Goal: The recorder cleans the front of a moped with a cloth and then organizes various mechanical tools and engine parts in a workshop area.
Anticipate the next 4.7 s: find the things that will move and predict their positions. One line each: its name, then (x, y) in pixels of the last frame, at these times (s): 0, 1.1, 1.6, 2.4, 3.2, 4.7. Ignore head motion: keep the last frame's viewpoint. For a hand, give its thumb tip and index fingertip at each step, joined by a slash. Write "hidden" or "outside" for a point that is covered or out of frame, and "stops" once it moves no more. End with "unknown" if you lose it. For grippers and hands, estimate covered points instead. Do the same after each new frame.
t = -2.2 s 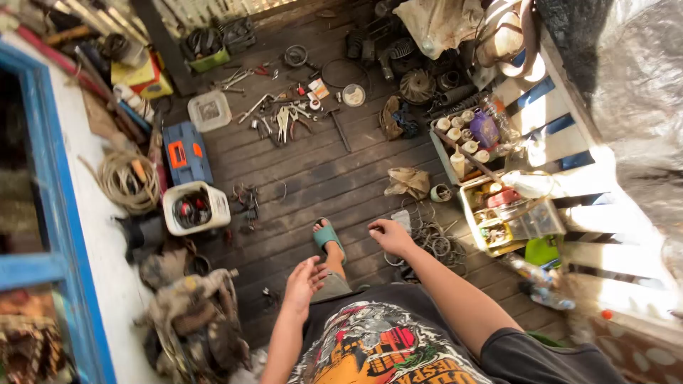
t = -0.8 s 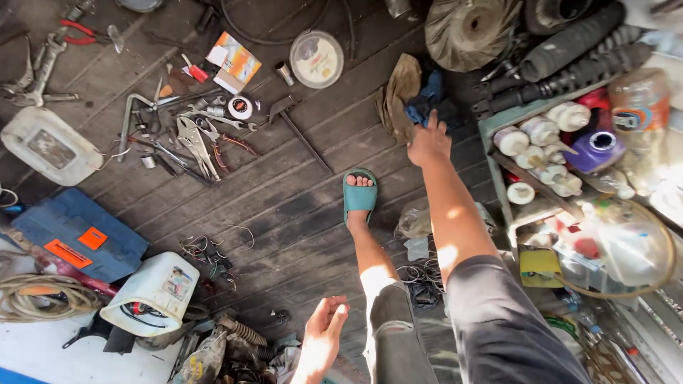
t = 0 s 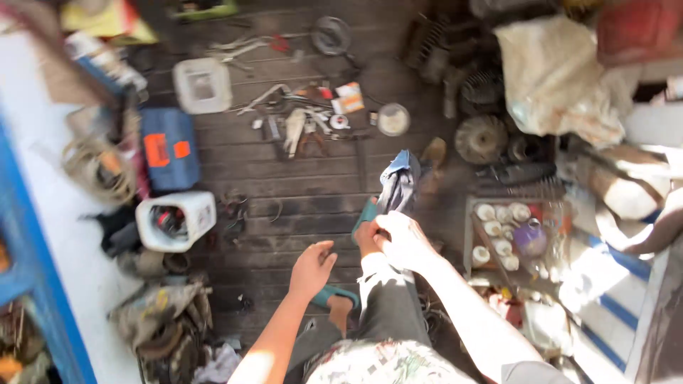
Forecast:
blue and black rag: (398, 183) outside outside outside outside outside
left hand: (334, 257)/(330, 243) outside outside outside outside outside
right hand: (376, 237)/(374, 230) outside (96, 380)/outside outside outside outside

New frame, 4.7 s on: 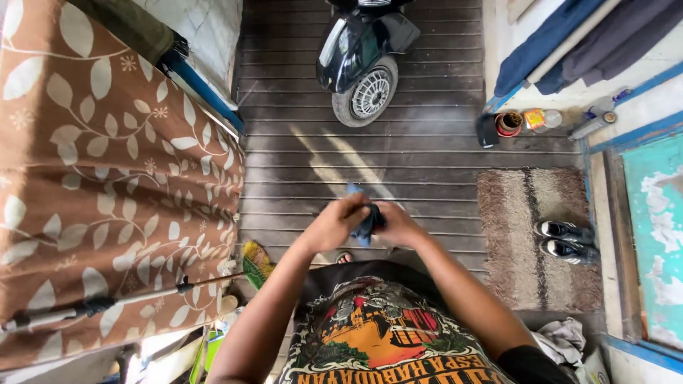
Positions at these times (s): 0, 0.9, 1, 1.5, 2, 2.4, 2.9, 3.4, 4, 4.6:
blue and black rag: (365, 218) outside outside outside outside outside outside outside outside outside
left hand: (367, 212)/(369, 211) outside outside outside outside outside outside outside outside outside
right hand: (370, 232)/(367, 216) outside outside outside outside outside outside outside outside outside

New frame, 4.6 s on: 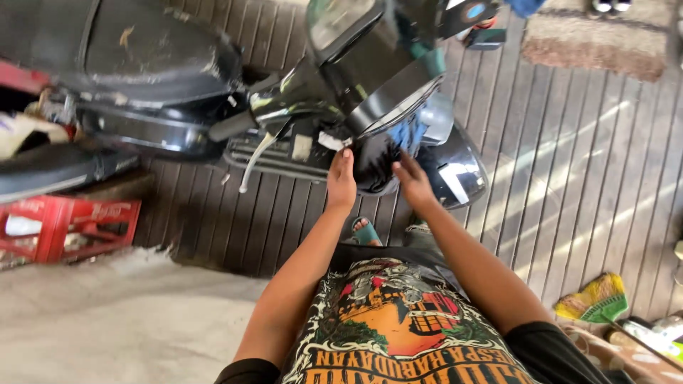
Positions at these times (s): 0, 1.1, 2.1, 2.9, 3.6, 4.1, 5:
broom with green and yellow head: (596, 303) (596, 303) outside outside (621, 40) outside outside
left hand: (345, 153)/(347, 149) (592, 261)/(580, 252) outside outside (645, 98)/(632, 120) (618, 27)/(620, 39) outside
right hand: (396, 165)/(400, 151) (612, 298)/(602, 295) outside outside (556, 109)/(556, 95) (542, 72)/(542, 51) (595, 49)/(587, 40)

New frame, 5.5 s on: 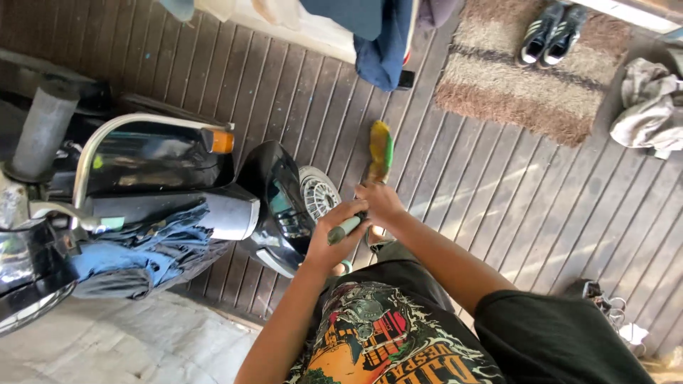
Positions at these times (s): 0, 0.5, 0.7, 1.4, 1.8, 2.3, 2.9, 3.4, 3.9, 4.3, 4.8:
broom with green and yellow head: (381, 151) (352, 132) (373, 133) (394, 224) (412, 266) outside outside outside outside (548, 321) (455, 191)
left hand: (368, 225)/(365, 206) (323, 228)/(311, 213) (360, 223)/(353, 210) (245, 336)/(288, 306) (357, 365)/(368, 354) outside outside outside outside (423, 354)/(430, 351) (377, 296)/(379, 292)
right hand: (365, 219)/(362, 197) (312, 207)/(311, 202) (346, 207)/(346, 200) (319, 243)/(319, 239) (357, 268)/(364, 267) outside outside outside (475, 377)/(478, 368) (447, 293)/(451, 288) (388, 243)/(389, 235)

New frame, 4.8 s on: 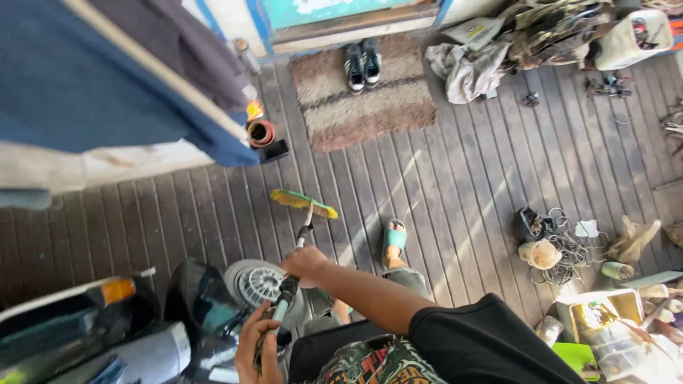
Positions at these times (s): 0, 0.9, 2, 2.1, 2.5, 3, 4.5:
broom with green and yellow head: (305, 204) (522, 112) (564, 76) (558, 78) (568, 203) (552, 318) outside
left hand: (267, 329)/(274, 325) (556, 121)/(560, 117) (611, 104)/(607, 104) (598, 116)/(594, 114) (601, 208)/(595, 209) (539, 307)/(540, 306) (485, 300)/(480, 301)
right hand: (292, 279)/(290, 271) (484, 154)/(487, 154) (526, 107)/(528, 115) (519, 116)/(522, 122) (520, 219)/(524, 225) (485, 297)/(491, 299) outside

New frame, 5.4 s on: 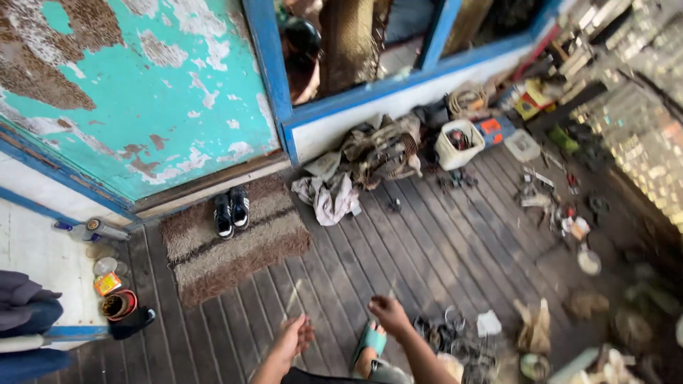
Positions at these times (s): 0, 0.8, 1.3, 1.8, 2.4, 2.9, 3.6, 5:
dirty white cloth: (329, 197) (329, 197) (329, 197) (325, 196) (323, 185) (340, 180) (351, 148) (372, 166)
left hand: (303, 314)/(311, 320) (336, 222)/(338, 227) (339, 206)/(343, 209) (351, 218)/(353, 222) (352, 219)/(354, 222) (333, 185)/(310, 174) (318, 101)/(321, 101) (310, 161)/(309, 159)
right hand: (372, 301)/(372, 297) (362, 214)/(365, 212) (348, 179)/(347, 176) (339, 179)/(339, 179) (336, 173)/(333, 172) (343, 112)/(340, 113) (386, 111)/(383, 97) (448, 106)/(444, 104)

